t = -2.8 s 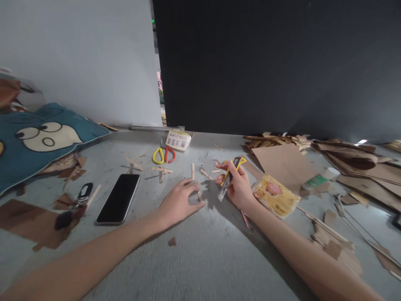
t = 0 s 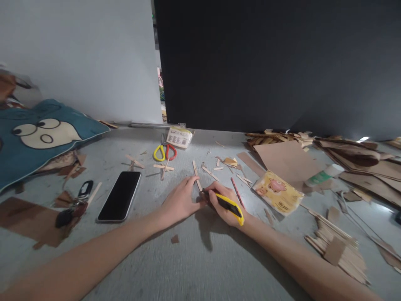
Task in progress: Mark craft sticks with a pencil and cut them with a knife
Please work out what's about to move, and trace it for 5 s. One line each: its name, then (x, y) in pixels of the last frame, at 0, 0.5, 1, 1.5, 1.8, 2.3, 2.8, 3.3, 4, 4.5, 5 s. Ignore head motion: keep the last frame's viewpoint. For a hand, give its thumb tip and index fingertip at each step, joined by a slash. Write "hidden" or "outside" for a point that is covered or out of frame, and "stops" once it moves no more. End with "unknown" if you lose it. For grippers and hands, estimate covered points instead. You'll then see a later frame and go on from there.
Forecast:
yellow and black utility knife: (226, 204) (229, 210) (226, 213) (225, 212) (225, 211) (222, 209) (217, 210) (204, 201) (209, 209) stops
wooden craft stick: (200, 186) (198, 188) (197, 194) (197, 193) (196, 192) (200, 175) (201, 174) (191, 171) (196, 173) (197, 173) (199, 173)
left hand: (203, 200)/(201, 180) (191, 177)/(192, 184) (199, 186)/(192, 194) (198, 187)/(193, 195) (199, 185)/(194, 193) (199, 190)/(203, 184) (197, 187)/(203, 184) (195, 179)/(193, 175) (197, 182)/(198, 177) (196, 183)/(197, 183) (195, 181)/(193, 190)
right hand: (207, 191)/(208, 197) (210, 196)/(205, 195) (209, 199)/(204, 199) (205, 197)/(203, 200) (206, 195)/(203, 199) (207, 195)/(200, 191) (202, 199)/(201, 193) (208, 199)/(205, 194) (202, 193)/(206, 206) (201, 193)/(206, 205) (200, 191)/(201, 201)

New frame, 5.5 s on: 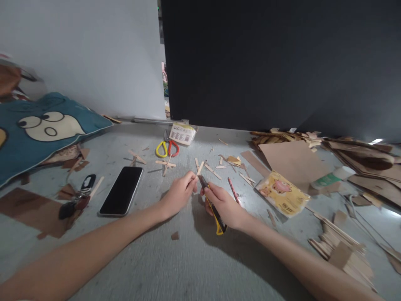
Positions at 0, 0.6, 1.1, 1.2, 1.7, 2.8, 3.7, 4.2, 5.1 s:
yellow and black utility knife: (214, 208) (220, 205) (212, 207) (213, 207) (217, 189) (217, 186) (222, 178) (230, 194) (233, 175)
wooden craft stick: (200, 171) (202, 171) (198, 169) (197, 169) (196, 168) (204, 184) (198, 168) (199, 182) (206, 202)
left hand: (197, 179)/(195, 189) (195, 180)/(194, 189) (197, 177)/(194, 186) (198, 177)/(195, 186) (199, 175)/(198, 176) (204, 191)/(206, 189) (200, 176)/(200, 170) (202, 182)/(200, 187) (198, 192)/(201, 199)
right hand: (201, 187)/(203, 197) (204, 187)/(206, 197) (200, 186)/(201, 193) (201, 186)/(201, 193) (212, 178)/(208, 183) (207, 183)/(205, 183) (220, 179)/(213, 178) (214, 191)/(224, 186) (223, 175)/(221, 178)

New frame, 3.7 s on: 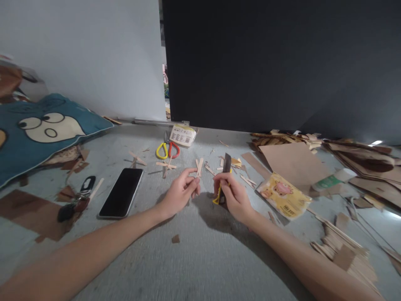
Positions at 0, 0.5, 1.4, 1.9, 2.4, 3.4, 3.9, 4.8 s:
yellow and black utility knife: (223, 180) (231, 196) (234, 177) (234, 175) (222, 173) (223, 175) stops
wooden craft stick: (199, 171) (200, 185) (207, 204) (207, 199) (207, 194) (207, 199) (208, 199) (204, 201)
left hand: (201, 178)/(200, 172) (203, 184)/(200, 189) (198, 194)/(202, 201) (203, 192)/(199, 200) (201, 189)/(207, 183) (200, 197)/(208, 180) (200, 198)/(207, 181) (179, 177)/(185, 173)
right hand: (221, 181)/(214, 180) (215, 193)/(225, 188) (224, 177)/(222, 180) (224, 154)/(236, 177) (211, 168)/(225, 181) (213, 168)/(226, 182) (209, 171)/(224, 183) (210, 173)/(225, 186)

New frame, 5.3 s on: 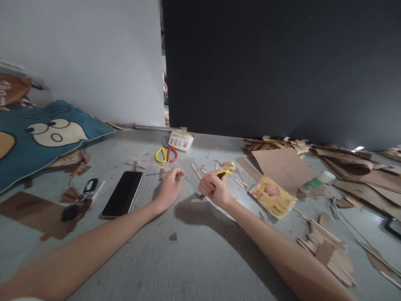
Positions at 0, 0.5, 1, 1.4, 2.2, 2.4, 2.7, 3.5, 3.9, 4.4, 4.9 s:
yellow and black utility knife: (216, 181) (216, 182) (217, 181) (217, 182) (218, 178) (224, 177) (230, 178) (225, 178) stops
wooden craft stick: (199, 200) (199, 200) (199, 200) (200, 198) (203, 199) (199, 188) (204, 186) (202, 194) (202, 196) (200, 194) (201, 191)
left hand: (178, 180)/(183, 176) (179, 180)/(183, 177) (179, 181)/(184, 177) (192, 189)/(193, 185) (195, 191)/(195, 186) (191, 178)/(192, 184) (198, 179)/(200, 190) (198, 192)/(202, 188) (194, 192)/(197, 194) (188, 192)/(193, 195) (194, 194)/(196, 200)
right hand: (202, 179)/(217, 189) (201, 180)/(217, 189) (204, 178)/(218, 189) (204, 174)/(218, 188) (213, 165)/(222, 178) (220, 162)/(227, 180) (227, 160)/(230, 185) (220, 161)/(225, 183) (217, 161)/(225, 180) stops

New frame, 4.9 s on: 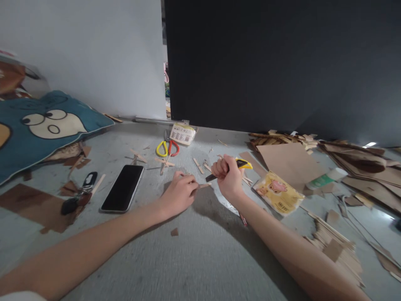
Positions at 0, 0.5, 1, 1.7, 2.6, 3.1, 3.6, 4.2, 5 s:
yellow and black utility knife: (228, 170) (227, 170) (230, 168) (219, 173) (219, 178) (223, 175) (226, 177) (231, 175) (230, 178)
wooden craft stick: (203, 186) (204, 192) (201, 192) (200, 189) (200, 191) (202, 193) (208, 191) stops
left hand: (195, 189)/(197, 195) (192, 190)/(201, 187) (204, 198)/(205, 196) (203, 199)/(203, 183) (192, 196)/(201, 175) (198, 195)/(204, 185) (211, 201)/(206, 184) (214, 195)/(206, 181) (212, 196)/(205, 182)
right hand: (222, 155)/(230, 174) (221, 156)/(229, 175) (224, 151)/(228, 169) (211, 159)/(214, 178) (212, 166)/(213, 181) (214, 165)/(216, 180) (214, 163)/(220, 181) (223, 158)/(231, 176) (222, 163)/(227, 181)

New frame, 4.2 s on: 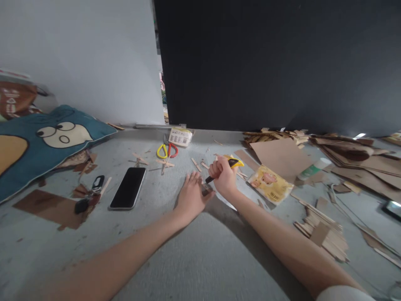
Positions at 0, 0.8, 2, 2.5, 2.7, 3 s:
yellow and black utility knife: (224, 170) (224, 173) (224, 172) (214, 175) (218, 172) (220, 172)
left hand: (212, 191)/(204, 178) (211, 191)/(204, 180) (209, 192)/(204, 180) (207, 192)/(204, 177) (209, 192)/(205, 179) (201, 188)/(202, 175)
right hand: (216, 155)/(225, 171) (215, 159)/(221, 175) (217, 158)/(222, 175) (202, 165)/(208, 179) (205, 162)/(212, 176) (209, 160)/(217, 175)

